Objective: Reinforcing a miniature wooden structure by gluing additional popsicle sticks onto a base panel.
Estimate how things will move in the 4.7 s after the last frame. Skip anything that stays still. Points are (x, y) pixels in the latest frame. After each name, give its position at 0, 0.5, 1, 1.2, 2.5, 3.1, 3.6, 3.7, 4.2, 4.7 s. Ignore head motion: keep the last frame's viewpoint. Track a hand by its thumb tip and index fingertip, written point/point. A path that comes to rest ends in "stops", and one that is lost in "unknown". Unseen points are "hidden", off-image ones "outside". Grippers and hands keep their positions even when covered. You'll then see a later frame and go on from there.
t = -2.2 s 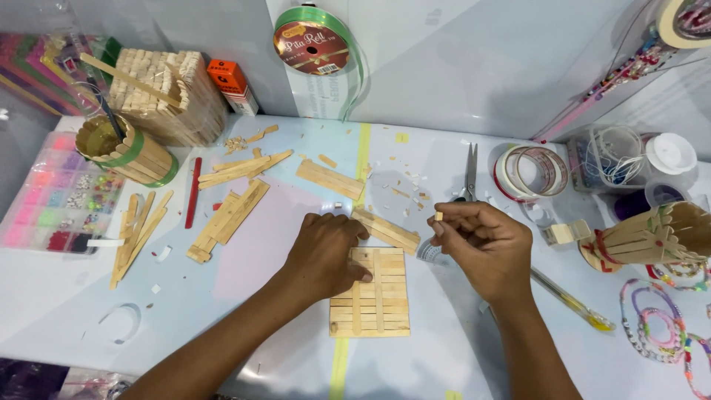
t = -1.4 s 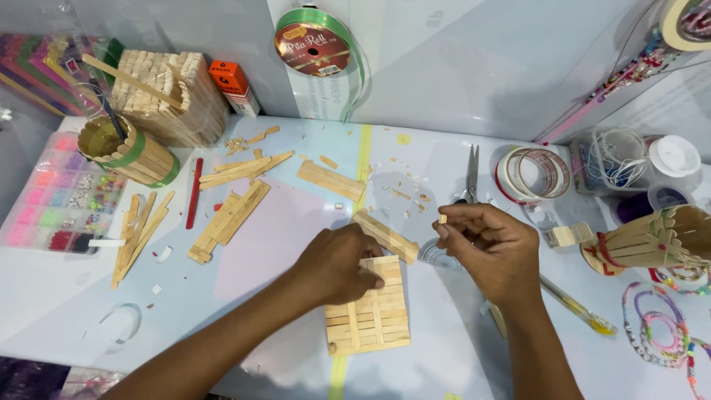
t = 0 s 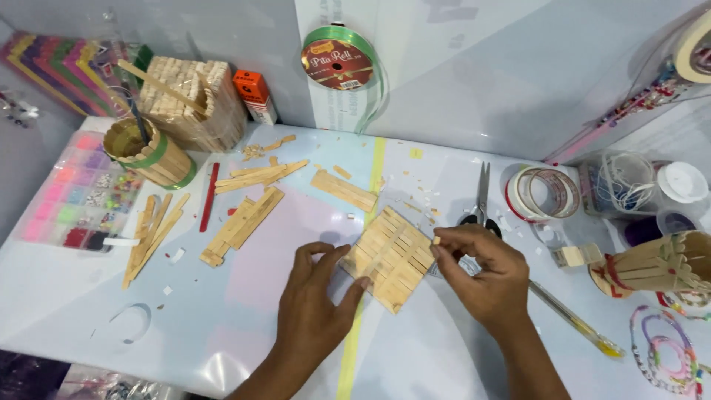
tiny wooden stick piece: (437, 240) (414, 269) (408, 275) stops
left hand: (366, 282)/(347, 249) (399, 269)/(411, 275) (400, 273)/(410, 281) (401, 274)/(413, 277) (399, 271)/(398, 271) (414, 278)/(410, 264) (410, 283)/(401, 273) (409, 282)/(400, 274) (409, 279)/(395, 264) (411, 283)/(399, 260)
right hand: (435, 249)/(439, 233) (410, 279)/(418, 258) (404, 286)/(412, 264) (403, 286)/(411, 263) (414, 277)/(417, 263) (418, 274)/(416, 265) (416, 285)/(413, 277) (416, 289)/(419, 269) (412, 283)/(413, 270) (414, 280)/(416, 267)

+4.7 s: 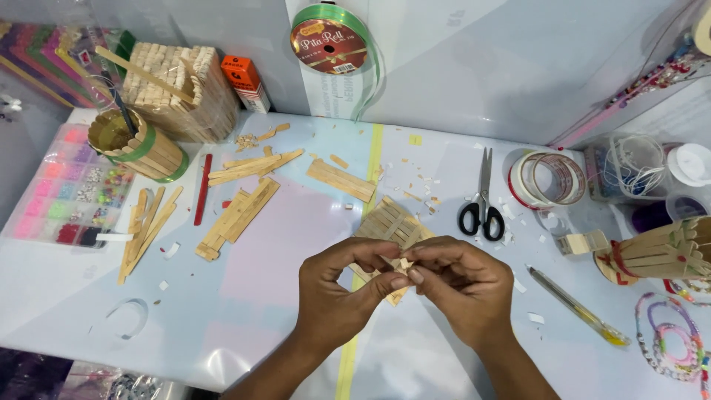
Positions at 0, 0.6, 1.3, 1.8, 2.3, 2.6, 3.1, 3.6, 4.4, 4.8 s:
square popsicle-stick base panel: (390, 248) (385, 252) (394, 250) (399, 248) (402, 252) (407, 221) (394, 192) (390, 190) (330, 265) (327, 264)
tiny wooden stick piece: (404, 264) (404, 240) (401, 239) (424, 238) (449, 218) (467, 204) (461, 213) (452, 218) (437, 221) (437, 220)
left hand: (409, 277)/(396, 252) (367, 289)/(335, 242) (362, 268)/(355, 244) (372, 262)/(362, 223) (385, 259)/(372, 226) (392, 230)/(388, 217) (373, 203)/(367, 202) (372, 200)/(368, 195) (315, 282)/(289, 239) (308, 187)/(336, 177)
right hand: (413, 272)/(414, 259) (407, 247)/(408, 233) (404, 245)/(401, 229) (428, 247)/(426, 233) (431, 242)/(429, 225) (472, 218)/(483, 190) (463, 224)/(480, 195) (456, 228)/(467, 201) (442, 231)/(450, 202) (443, 230)/(450, 200)

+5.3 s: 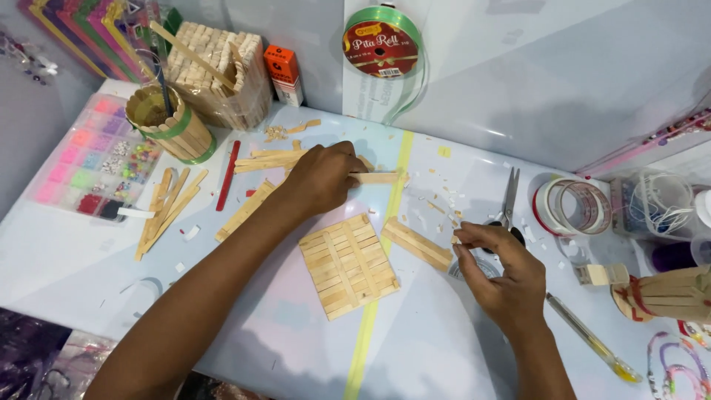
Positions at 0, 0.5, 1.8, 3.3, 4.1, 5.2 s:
square popsicle-stick base panel: (349, 266) (349, 266) (366, 262) stops
tiny wooden stick piece: (455, 239) (371, 290) (392, 269) (363, 281) (361, 280) (344, 277)
narrow popsicle-stick wall panel: (369, 178) (320, 211) (325, 239) (330, 246) stops
left hand: (350, 181)/(365, 174) (308, 223)/(314, 215) (319, 262)/(323, 249) (318, 282)/(323, 261) stops
right hand: (459, 248)/(463, 230) (376, 297)/(370, 284) (400, 281)/(395, 266) (367, 290)/(362, 274) (364, 288)/(360, 273) (349, 288)/(346, 276)

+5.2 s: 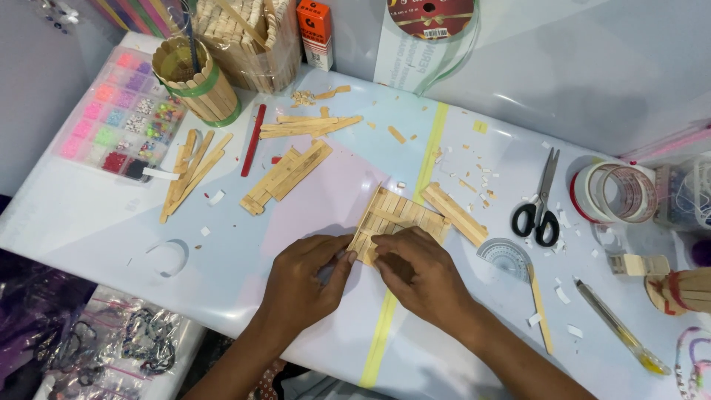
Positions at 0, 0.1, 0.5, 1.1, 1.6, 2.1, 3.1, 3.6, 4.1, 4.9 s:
tiny wooden stick piece: (374, 250) (371, 250) (362, 249) (363, 250) (378, 240) (413, 220) (414, 221) (412, 222) (394, 250) (394, 252)
narrow popsicle-stick wall panel: (364, 218) (364, 218) (365, 216) (363, 217) (362, 216) (362, 217) (362, 217) (354, 214) (354, 204) (354, 204)
left hand: (350, 255)/(356, 236) (350, 255)/(356, 236) (349, 253)/(355, 237) (347, 248)/(350, 237) (346, 248)/(349, 237) (343, 253)/(349, 238) (343, 254)/(347, 240) (331, 248)/(332, 233) (382, 251)/(391, 251) (390, 259)/(389, 218)
right hand: (379, 261)/(377, 249) (377, 259)/(373, 247) (365, 255)/(362, 246) (370, 255)/(360, 245) (381, 247)/(374, 235) (419, 228)/(416, 212) (419, 229)/(418, 212) (416, 230)/(415, 214) (402, 260)/(402, 242) (401, 264)/(400, 245)

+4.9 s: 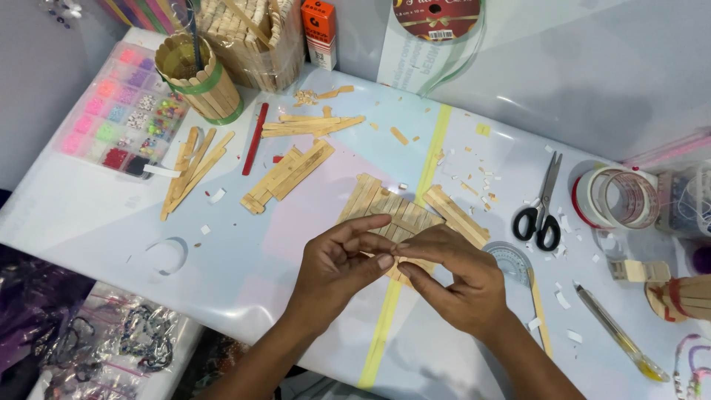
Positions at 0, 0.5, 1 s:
left hand: (392, 261)/(391, 220) (392, 264)/(395, 221) (391, 258)/(378, 228)

